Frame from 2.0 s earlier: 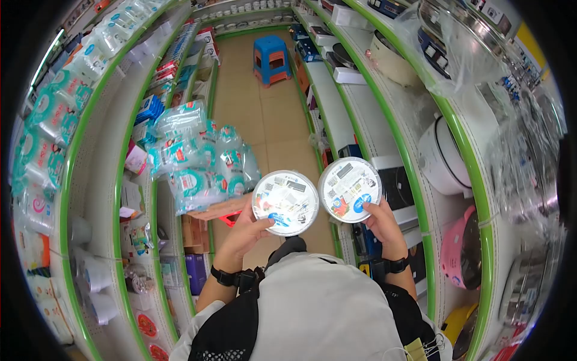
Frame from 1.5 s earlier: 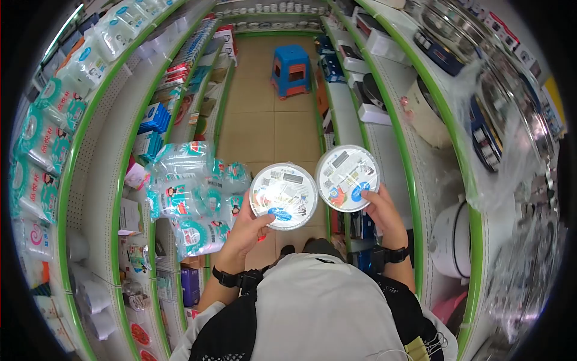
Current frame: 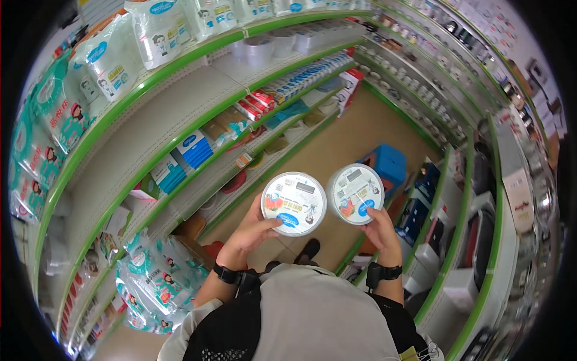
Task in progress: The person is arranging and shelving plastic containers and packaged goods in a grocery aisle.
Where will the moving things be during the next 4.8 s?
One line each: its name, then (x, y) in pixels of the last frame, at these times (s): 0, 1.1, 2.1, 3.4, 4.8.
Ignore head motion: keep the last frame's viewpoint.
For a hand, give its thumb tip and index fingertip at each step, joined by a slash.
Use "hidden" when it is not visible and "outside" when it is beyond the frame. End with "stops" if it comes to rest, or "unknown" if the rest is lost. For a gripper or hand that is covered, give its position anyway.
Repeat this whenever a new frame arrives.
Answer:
round pack of clear plastic bowls: (293, 204) (235, 51) hidden hidden hidden
round pack of clear plastic bowls: (355, 193) (347, 57) (252, 43) (290, 43) hidden
left hand: (281, 219)/(275, 190) (231, 51)/(226, 49) (222, 50)/(225, 53) (349, 219)/(339, 208) outside
right hand: (369, 206)/(366, 193) (356, 81)/(349, 81) (255, 40)/(253, 47) (321, 91)/(317, 98) outside

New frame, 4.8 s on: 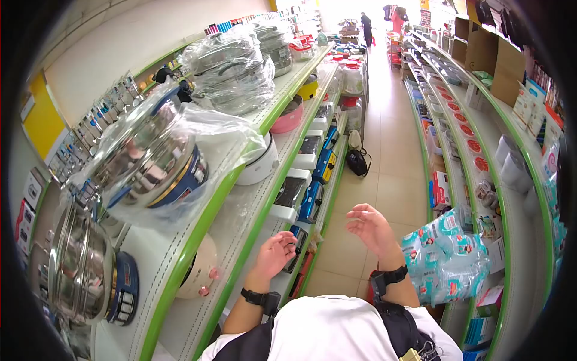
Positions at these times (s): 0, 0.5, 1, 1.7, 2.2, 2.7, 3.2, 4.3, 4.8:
round pack of clear plastic bowls: (516, 171) (516, 171) (516, 171) (516, 171) (516, 171) (516, 171) (503, 170) (484, 167) (447, 164)
round pack of clear plastic bowls: (506, 150) (506, 150) (506, 150) (506, 150) (506, 150) (506, 150) (506, 150) (501, 142) (489, 144)
left hand: (279, 235)/(289, 233) (355, 136)/(361, 138) (380, 102)/(385, 105) (379, 84)/(383, 86) (409, 77)/(412, 79) (449, 92)/(451, 95) (473, 102)/(476, 107) (505, 121)/(507, 131) (488, 115)/(490, 129)
right hand: (365, 211)/(356, 207) (398, 144)/(393, 142) (416, 116)/(413, 114) (437, 102)/(436, 101) (463, 120)/(463, 121) (492, 136)/(492, 140) (511, 138)/(512, 150) (489, 132)/(491, 144) (449, 122)/(453, 136)

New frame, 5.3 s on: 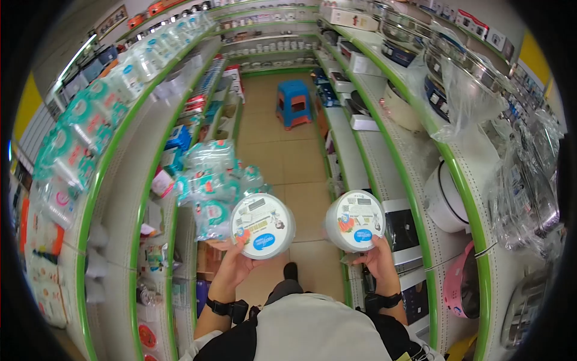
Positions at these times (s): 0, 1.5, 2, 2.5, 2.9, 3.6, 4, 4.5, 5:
round pack of clear plastic bowls: (356, 221) (314, 71) (289, 55) (247, 54) (211, 60) (175, 78) stops
round pack of clear plastic bowls: (262, 226) (278, 73) (244, 58) (208, 57) (178, 68) hidden hidden hidden hidden
left hand: (241, 235)/(255, 224) (272, 64)/(276, 69) (238, 52)/(239, 56) (206, 53)/(202, 60) (175, 65)/(172, 72) (148, 87)/(150, 88) (152, 90)/(154, 90) (178, 80)/(178, 78) (231, 67)/(228, 68)
right hand: (372, 234)/(365, 221) (321, 62)/(319, 67) (293, 47)/(291, 51) (251, 45)/(249, 49) (216, 48)/(211, 53) (177, 66)/(176, 73) (172, 71)/(170, 78) (197, 62)/(195, 67) (218, 63)/(215, 68)

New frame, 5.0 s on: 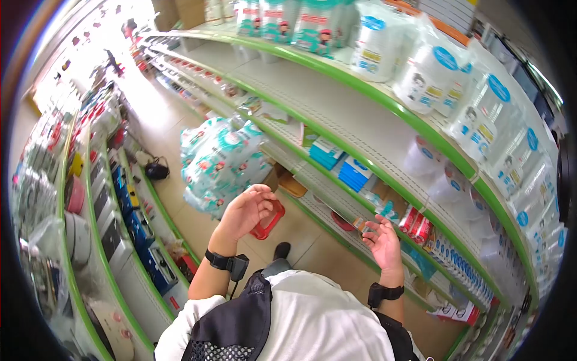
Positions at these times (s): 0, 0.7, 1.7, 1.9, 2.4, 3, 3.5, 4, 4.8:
round pack of clear plastic bowls: hidden (242, 43) (242, 43) (242, 43) (242, 43) (242, 43) (229, 46) (216, 50) (200, 71)
left hand: (253, 189)/(267, 187) (93, 214)/(97, 208) (88, 147)/(91, 145) (95, 129)/(98, 127) (107, 109)/(110, 108) (129, 82)/(132, 81) (146, 66)/(149, 66) (176, 42)/(178, 43) (231, 26)/(239, 30)
right hand: (385, 223)/(379, 214) (137, 199)/(139, 191) (107, 133)/(108, 133) (117, 118)/(119, 117) (130, 96)/(132, 96) (179, 52)/(184, 55) (226, 35)/(231, 40) (211, 38)/(212, 39) (182, 63)/(189, 65)

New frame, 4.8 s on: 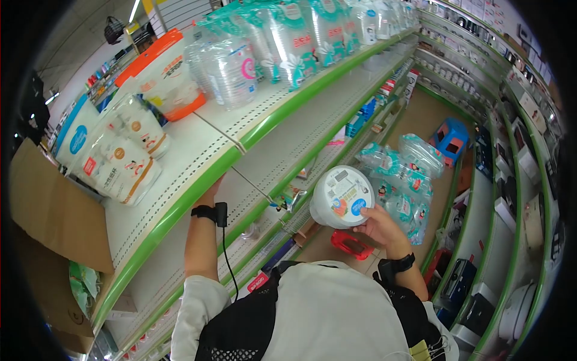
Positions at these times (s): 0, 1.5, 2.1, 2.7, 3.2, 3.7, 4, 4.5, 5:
round pack of clear plastic bowls: (343, 197) (438, 308) (499, 291) (516, 203) (497, 146) (480, 109) (468, 96) (449, 77) (428, 64)
round pack of clear plastic bowls: hidden (387, 270) (465, 261) (483, 188) (466, 150) (457, 117) (427, 92) (370, 67) hidden
left hand: (196, 161)/(207, 154) (387, 298)/(396, 272) (483, 277)/(481, 261) (502, 189)/(496, 178) (486, 146)/(476, 137) (477, 110)/(466, 105) (449, 87)/(440, 83) (391, 55)/(381, 55) (371, 48)/(363, 47)
right hand: (362, 207)/(354, 200) (441, 330)/(445, 315) (501, 305)/(500, 297) (521, 212)/(518, 209) (505, 150)/(501, 147) (488, 112)/(484, 110) (477, 98)/(472, 98) (458, 76)/(452, 77) (437, 62)/(430, 62)

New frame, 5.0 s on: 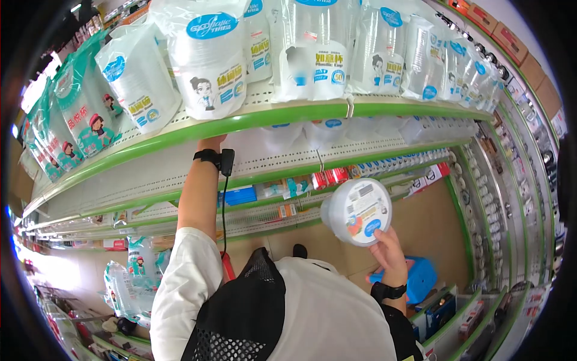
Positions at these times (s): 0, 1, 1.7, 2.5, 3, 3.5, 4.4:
round pack of clear plastic bowls: (357, 211) (231, 163) (235, 154) (235, 154) (235, 154) (235, 154) hidden
left hand: (230, 105)/(230, 96) (183, 350)/(181, 338) outside outside outside outside unknown
right hand: (375, 229)/(371, 212) (239, 162)/(236, 160) (252, 177)/(252, 177) (245, 293)/(240, 290) outside outside (67, 324)/(67, 322)

